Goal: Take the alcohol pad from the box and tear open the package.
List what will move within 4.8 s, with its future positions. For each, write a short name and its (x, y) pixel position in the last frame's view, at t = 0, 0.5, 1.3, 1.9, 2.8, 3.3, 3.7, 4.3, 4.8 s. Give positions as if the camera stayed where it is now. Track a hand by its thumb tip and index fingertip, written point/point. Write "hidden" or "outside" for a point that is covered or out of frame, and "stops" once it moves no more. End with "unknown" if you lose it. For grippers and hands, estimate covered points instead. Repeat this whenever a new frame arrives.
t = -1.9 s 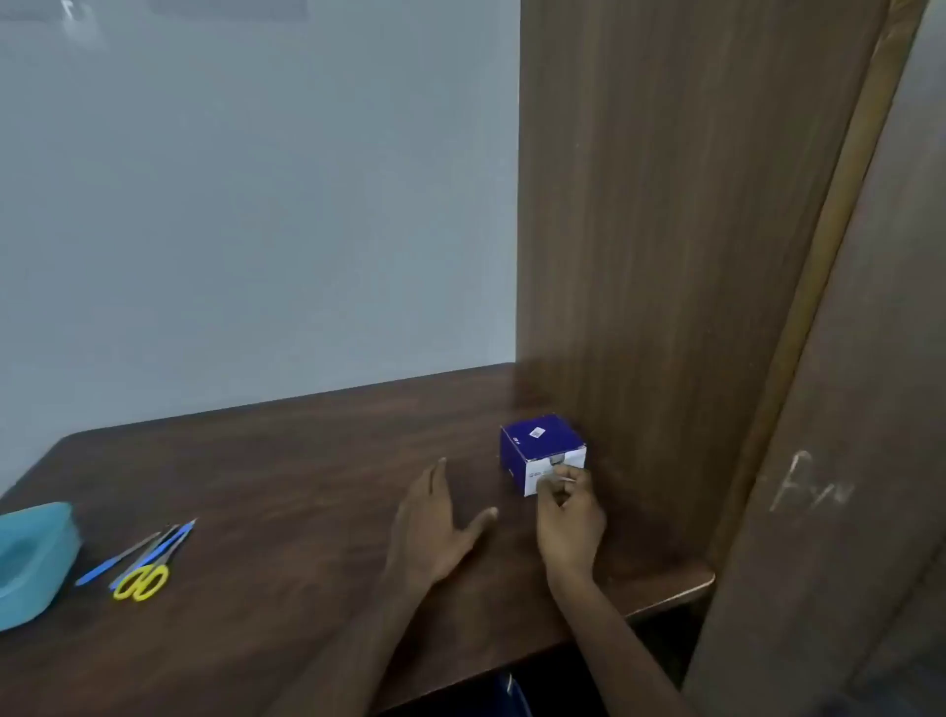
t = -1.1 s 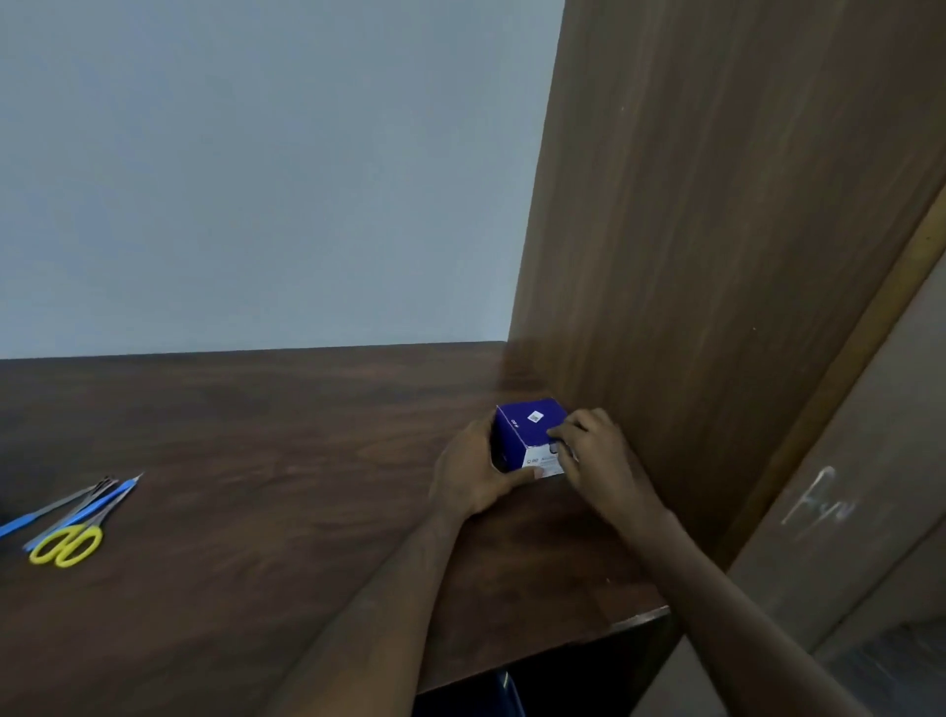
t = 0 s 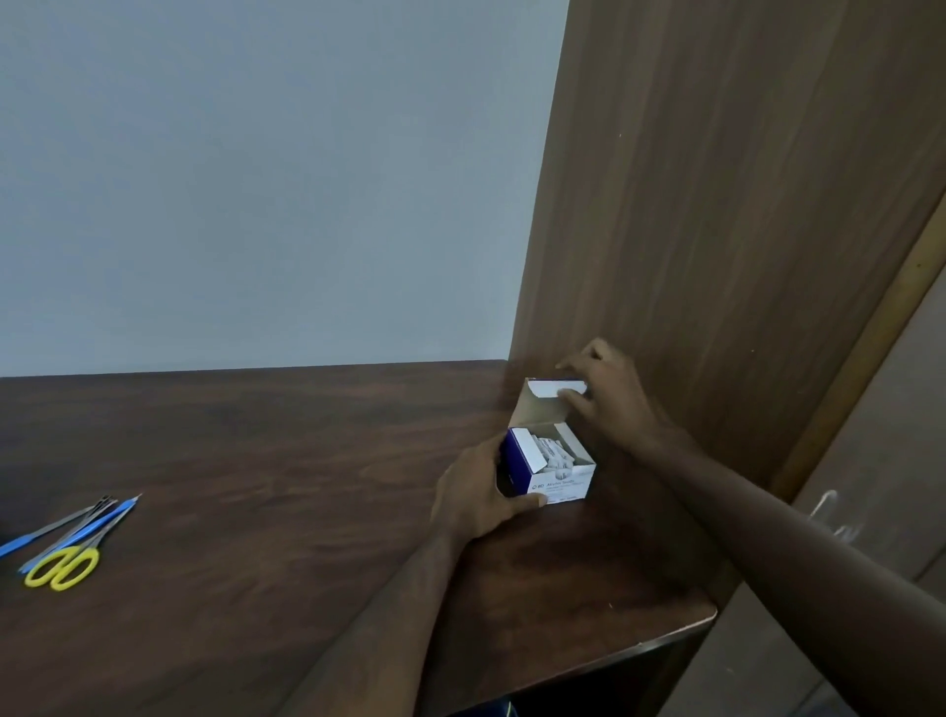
white alcohol pad packet: hidden hidden (567, 408) (623, 396) (604, 462) (454, 515) (353, 456) (315, 436) (318, 437)
left hand: (550, 497)/(514, 430) (555, 506)/(513, 418) (554, 508)/(512, 429) (558, 506)/(519, 420) (556, 505)/(513, 417) (426, 471)/(424, 433) (357, 459)/(352, 475) (317, 435)/(323, 434) (318, 440)/(316, 433)
right hand: (563, 390)/(561, 375) (558, 430)/(550, 425) (578, 408)/(583, 414) (594, 377)/(597, 405) (569, 459)/(567, 454) (441, 457)/(436, 496) (366, 415)/(354, 439) (335, 433)/(338, 431) (329, 441)/(338, 435)

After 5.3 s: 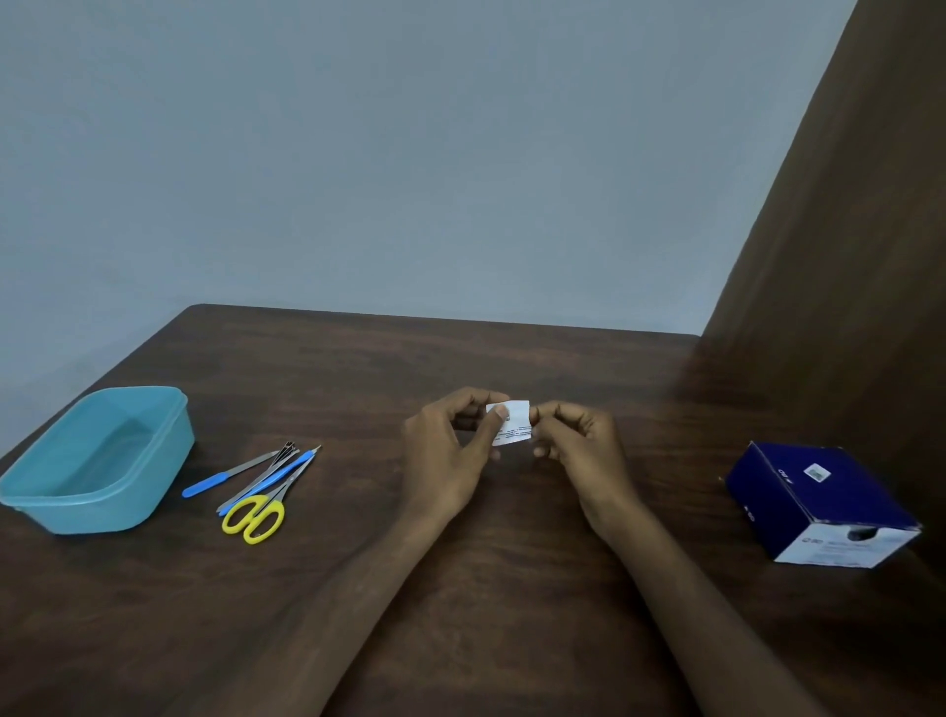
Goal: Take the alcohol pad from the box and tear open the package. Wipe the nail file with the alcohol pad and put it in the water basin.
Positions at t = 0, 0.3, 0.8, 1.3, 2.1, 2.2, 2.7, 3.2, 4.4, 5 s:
white alcohol pad packet: (510, 421) (514, 417) (519, 430) (517, 436) (608, 426) stops
small white alcohol pad: hidden hidden hidden (588, 401) (643, 382) (639, 384) (497, 431) (499, 441) (494, 457) (488, 450)
metal nail file with blue handle: (229, 473) (229, 473) (229, 473) (229, 473) (229, 473) (229, 473) (229, 473) (229, 473) hidden (346, 434)
left hand: (499, 407)/(503, 402) (501, 400)/(509, 395) (510, 409)/(513, 400) (512, 417)/(517, 409) (628, 433)/(621, 420) (626, 422)/(619, 415) (498, 441)/(494, 432) (488, 439)/(487, 450) (206, 464)/(230, 440) (336, 453)/(339, 455)
right hand: (532, 426)/(520, 426) (529, 425)/(523, 422) (523, 434)/(524, 426) (585, 402)/(584, 404) (644, 379)/(645, 384) (639, 382)/(637, 387) (505, 436)/(503, 433) (506, 438)/(504, 440) (490, 451)/(497, 448) (486, 442)/(488, 441)

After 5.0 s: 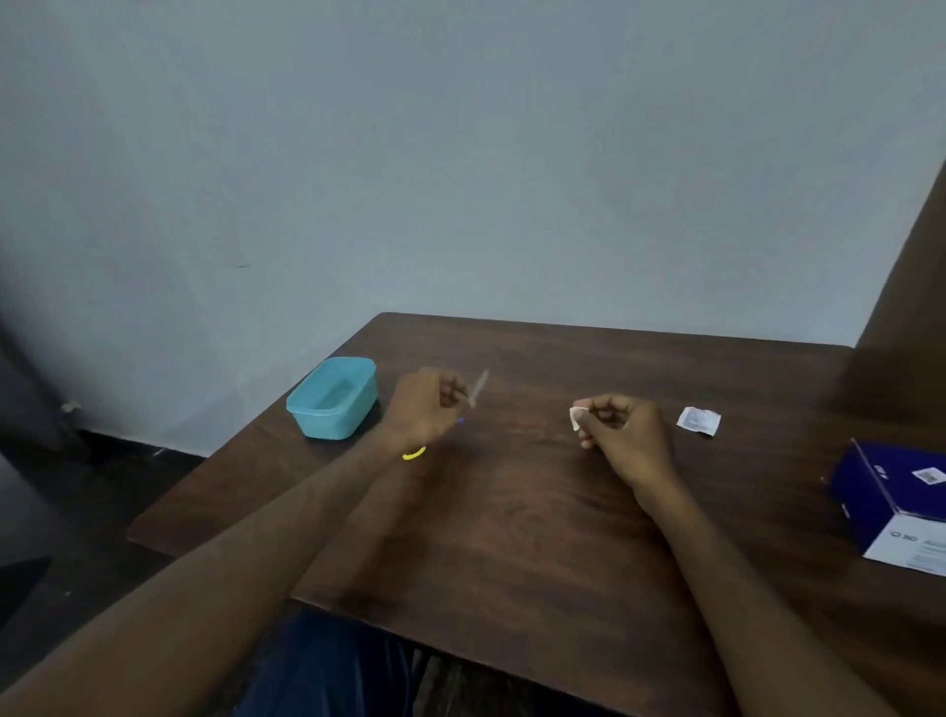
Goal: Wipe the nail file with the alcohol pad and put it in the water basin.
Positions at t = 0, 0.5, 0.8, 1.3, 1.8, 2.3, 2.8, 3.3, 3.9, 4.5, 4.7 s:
small white alcohol pad: (576, 418) (594, 398) (594, 401) (576, 397) (613, 389) (627, 380) (590, 382) (582, 398) (610, 379) stops
metal nail file with blue handle: (471, 398) (568, 387) (571, 392) (572, 407) (582, 406) stops
left hand: (463, 407)/(465, 408) (563, 396)/(563, 393) (562, 400)/(568, 389) (565, 405)/(570, 395) (572, 410)/(566, 376) (573, 413)/(568, 372) (571, 410)/(563, 370) (571, 410)/(563, 372) (572, 410)/(563, 371) (574, 406)/(573, 397) (577, 415)/(573, 405)
right hand: (575, 412)/(577, 411) (593, 395)/(592, 387) (595, 399)/(597, 397) (577, 399)/(571, 392) (611, 390)/(601, 381) (630, 381)/(629, 362) (605, 393)/(595, 380) (594, 408)/(587, 399) (621, 384)/(616, 377) stops

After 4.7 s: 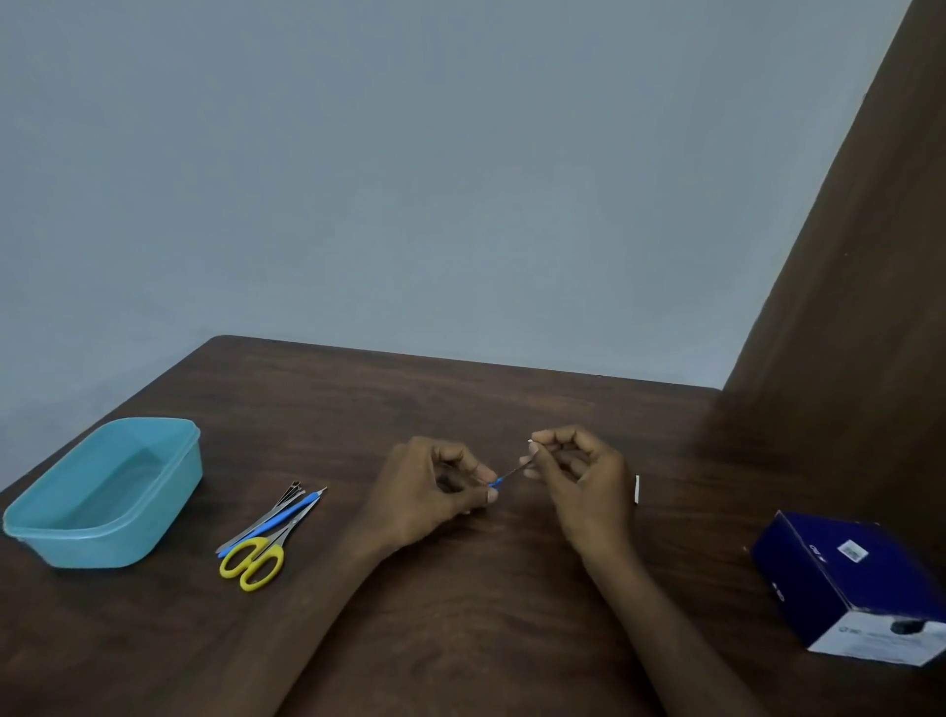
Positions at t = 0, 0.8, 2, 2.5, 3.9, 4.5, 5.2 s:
small white alcohol pad: (532, 448) (552, 435) (522, 455) (505, 465) (515, 452) (511, 453) (505, 460)
metal nail file with blue handle: (503, 478) (496, 468) (495, 471) (496, 470) (489, 441) (507, 439) (503, 467)
left hand: (494, 496)/(489, 483) (488, 480)/(460, 460) (484, 477)/(457, 457) (490, 475)/(462, 456) (478, 451)/(441, 416) (496, 458)/(465, 419) (501, 479)/(476, 447)
right hand: (536, 448)/(538, 444) (556, 438)/(564, 423) (523, 454)/(533, 435) (506, 466)/(502, 452) (518, 450)/(543, 435) (510, 454)/(527, 430) (518, 457)/(512, 440)

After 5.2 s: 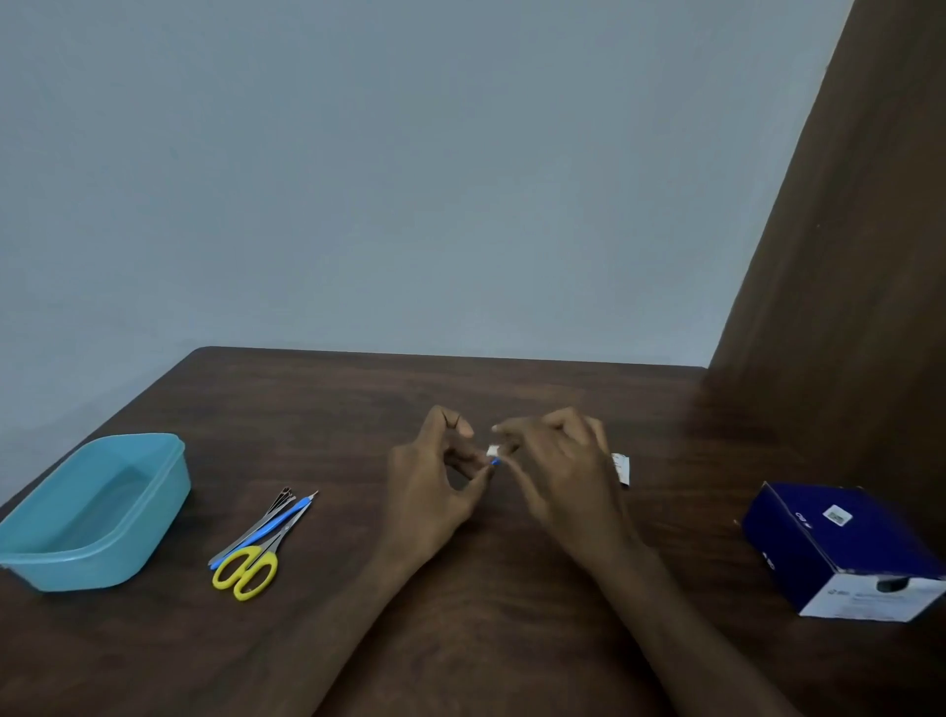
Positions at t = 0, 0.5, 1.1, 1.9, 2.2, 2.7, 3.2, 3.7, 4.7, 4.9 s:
small white alcohol pad: (494, 451) (542, 435) (489, 449) (485, 469) (480, 472) (478, 469) (478, 474) (479, 470) (478, 492) (481, 478)
metal nail file with blue handle: (492, 458) (494, 443) (492, 427) (484, 452) (476, 459) (480, 467) (474, 458) (478, 458) (476, 474) (481, 485)
left hand: (491, 470)/(464, 440) (480, 457)/(448, 438) (480, 454)/(443, 438) (470, 422)/(472, 417) (464, 422)/(465, 430) (471, 429)/(472, 437) (463, 422)/(463, 426) (468, 425)/(471, 427) (481, 420)/(484, 426) (479, 438)/(495, 443)
right hand: (506, 448)/(499, 431) (547, 435)/(567, 415) (496, 451)/(513, 421) (485, 466)/(499, 437) (479, 467)/(495, 440) (473, 464)/(494, 432) (470, 478)/(493, 441) (471, 474)/(494, 437) (471, 493)/(464, 457) (470, 491)/(464, 466)

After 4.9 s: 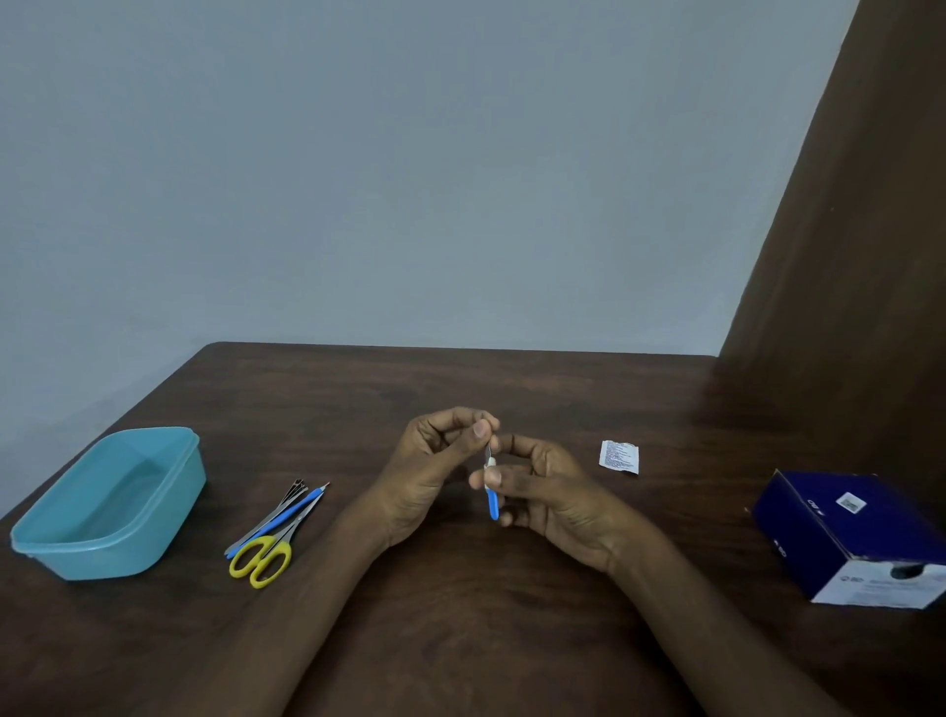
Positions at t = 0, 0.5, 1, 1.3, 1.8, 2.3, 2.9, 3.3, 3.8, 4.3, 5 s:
small white alcohol pad: (491, 467) (483, 476) (481, 471) (477, 469) (476, 484) (481, 465) (482, 471) (483, 476) (488, 477) (492, 456) (520, 424)
metal nail file with blue handle: (491, 475) (483, 463) (480, 464) (472, 455) (478, 448) (481, 450) (481, 452) (478, 444) (482, 461) (486, 453) (495, 411)
left hand: (487, 428)/(504, 433) (483, 419)/(477, 435) (486, 422)/(482, 425) (475, 414)/(475, 414) (474, 412)/(475, 418) (473, 409)/(476, 415) (481, 411)/(481, 421) (470, 402)/(476, 412) (477, 408)/(482, 419) (478, 414)/(468, 431) (463, 400)/(458, 408)
right hand: (480, 481)/(473, 456) (478, 483)/(495, 454) (472, 480)/(499, 450) (478, 466)/(492, 442) (470, 472)/(498, 446) (476, 466)/(500, 431) (473, 473)/(499, 438) (472, 473)/(494, 434) (481, 488)/(473, 455) (484, 464)/(515, 445) (517, 426)/(541, 409)

